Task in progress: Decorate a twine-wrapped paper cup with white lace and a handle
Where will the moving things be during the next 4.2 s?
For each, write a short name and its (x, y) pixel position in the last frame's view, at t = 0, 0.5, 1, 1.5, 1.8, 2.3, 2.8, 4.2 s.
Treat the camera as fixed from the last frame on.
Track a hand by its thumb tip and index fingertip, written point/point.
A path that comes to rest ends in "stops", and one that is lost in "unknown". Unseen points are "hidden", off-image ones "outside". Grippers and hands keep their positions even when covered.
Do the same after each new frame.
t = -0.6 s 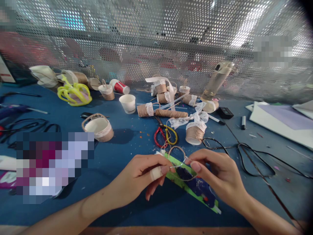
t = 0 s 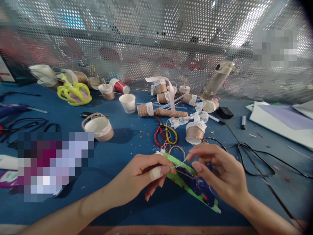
short piece of jute twine: (181, 168) (185, 170) (185, 171) (185, 172) (185, 176) (186, 181) (183, 172) (184, 172)
left hand: (169, 168)/(171, 178) (171, 173)/(173, 184) (173, 174)/(174, 187) (173, 176)/(174, 188) (173, 178)/(175, 190) (174, 182)/(177, 197) (174, 181)/(175, 187) (164, 177)/(175, 177)
right hand: (193, 164)/(191, 157) (192, 166)/(190, 166) (196, 167)/(191, 171) (195, 168)/(192, 170) (192, 175)/(191, 174) (192, 184)/(188, 178) (189, 172)/(189, 171) (193, 169)/(196, 174)

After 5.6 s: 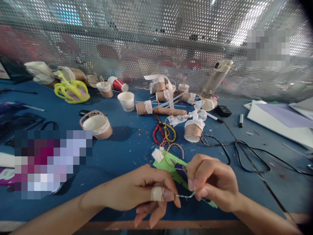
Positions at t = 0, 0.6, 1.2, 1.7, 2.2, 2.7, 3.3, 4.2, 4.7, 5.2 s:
short piece of jute twine: (186, 196) (181, 170) (181, 176) (179, 173) (175, 169) (180, 177) (175, 168) (177, 176) (177, 175) (180, 176)
left hand: (176, 196)/(177, 211) (168, 175)/(172, 175) (166, 176)/(174, 182) (166, 178)/(171, 178) (172, 173)/(166, 192) (175, 181)/(174, 193) (161, 170)/(166, 172) (173, 175)/(169, 191) (171, 181)/(169, 191) (174, 184)/(170, 196)
right hand: (196, 198)/(195, 195) (192, 171)/(197, 176) (194, 171)/(191, 174) (187, 173)/(190, 177) (190, 167)/(183, 171) (191, 176)/(190, 181) (185, 163)/(181, 168) (186, 175)/(184, 174) (187, 179)/(182, 174) (187, 179)/(190, 176)

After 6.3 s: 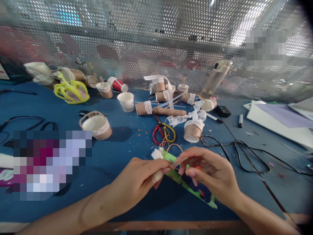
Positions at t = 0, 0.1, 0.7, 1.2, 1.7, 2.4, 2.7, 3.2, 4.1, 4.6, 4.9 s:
short piece of jute twine: (176, 167) (178, 165) (175, 172) (178, 178) (177, 168) (173, 167) (176, 165) (177, 165) (177, 169) (178, 179) (178, 169)
left hand: (163, 171)/(174, 172) (161, 171)/(173, 168) (170, 174)/(173, 188) (172, 179)/(176, 192) (166, 172)/(174, 173) (158, 172)/(172, 163) (165, 170)/(172, 170) (167, 171)/(171, 182) (172, 174)/(170, 195) (173, 182)/(168, 210) (174, 178)/(172, 185)
right hand: (183, 171)/(181, 160) (180, 173)/(179, 154) (186, 169)/(180, 165) (188, 171)/(186, 172) (180, 181)/(176, 158) (180, 169)/(181, 164) (181, 169)/(183, 164) (184, 172)/(185, 168) (184, 173)/(185, 174) (184, 177)/(183, 175) (185, 168)/(188, 169)

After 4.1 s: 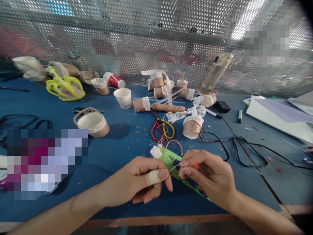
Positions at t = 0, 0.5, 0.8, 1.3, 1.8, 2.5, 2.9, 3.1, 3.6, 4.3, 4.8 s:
short piece of jute twine: (176, 166) (176, 176) (177, 166) (180, 175) (181, 178) (181, 177) (181, 178) (181, 178) (179, 168) (177, 169) (177, 171)
left hand: (170, 172)/(168, 193) (171, 180)/(166, 208) (172, 175)/(170, 182) (176, 179)/(175, 195) (175, 185)/(180, 194) (172, 183)/(178, 193) (171, 184)/(180, 189) (171, 183)/(178, 192) (168, 175)/(173, 181) (165, 176)/(172, 174) (161, 175)/(171, 173)
right hand: (182, 170)/(184, 171) (182, 174)/(182, 172) (183, 165)/(187, 167) (184, 172)/(181, 169) (188, 174)/(190, 174) (188, 172)/(190, 172) (186, 176)/(185, 173) (184, 177)/(183, 173) (183, 179)/(182, 169) (186, 173)/(186, 176) (187, 174)/(188, 180)

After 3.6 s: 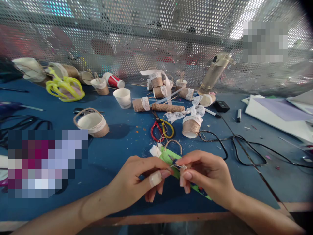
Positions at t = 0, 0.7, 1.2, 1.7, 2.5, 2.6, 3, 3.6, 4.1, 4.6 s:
short piece of jute twine: (178, 166) (176, 167) (176, 169) (175, 168) (174, 166) (174, 166) (175, 164) (174, 163) (176, 170) (177, 174)
left hand: (166, 173)/(172, 179) (163, 174)/(170, 172) (160, 173)/(170, 171) (158, 171)/(169, 167) (156, 169)/(165, 164) (155, 168)/(165, 163) (161, 168)/(168, 171) (169, 171)/(166, 182) (171, 174)/(171, 189) (173, 178)/(173, 192)
right hand: (181, 177)/(180, 166) (184, 171)/(184, 174) (185, 172)/(185, 177) (186, 170)/(187, 176) (186, 170)/(188, 178) (185, 169)/(187, 176) (181, 167)/(182, 166) (181, 163)/(181, 163) (180, 170)/(178, 166) (180, 176)/(183, 169)

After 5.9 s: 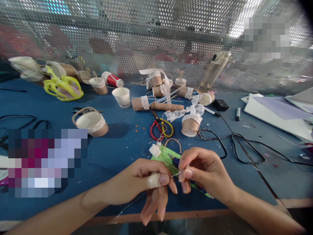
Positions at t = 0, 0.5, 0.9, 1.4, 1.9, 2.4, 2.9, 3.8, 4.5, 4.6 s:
short piece of jute twine: (177, 174) (176, 167) (177, 166) (175, 161) (177, 167) (174, 164) (173, 165) (175, 163) (175, 170) (171, 176)
left hand: (172, 178)/(172, 194) (171, 183)/(175, 177) (170, 179)/(177, 180) (166, 173)/(179, 165) (167, 173)/(178, 172) (166, 171)/(173, 174) (166, 171)/(174, 173) (168, 169)/(174, 179) (168, 175)/(177, 174) (167, 171)/(173, 163)
right hand: (182, 174)/(182, 168) (178, 166)/(187, 166) (182, 164)/(187, 165) (182, 158)/(183, 161) (184, 157)/(182, 161) (178, 169)/(183, 160) (177, 168)/(179, 157) (183, 160)/(181, 161) (179, 166)/(184, 167) (173, 172)/(178, 172)

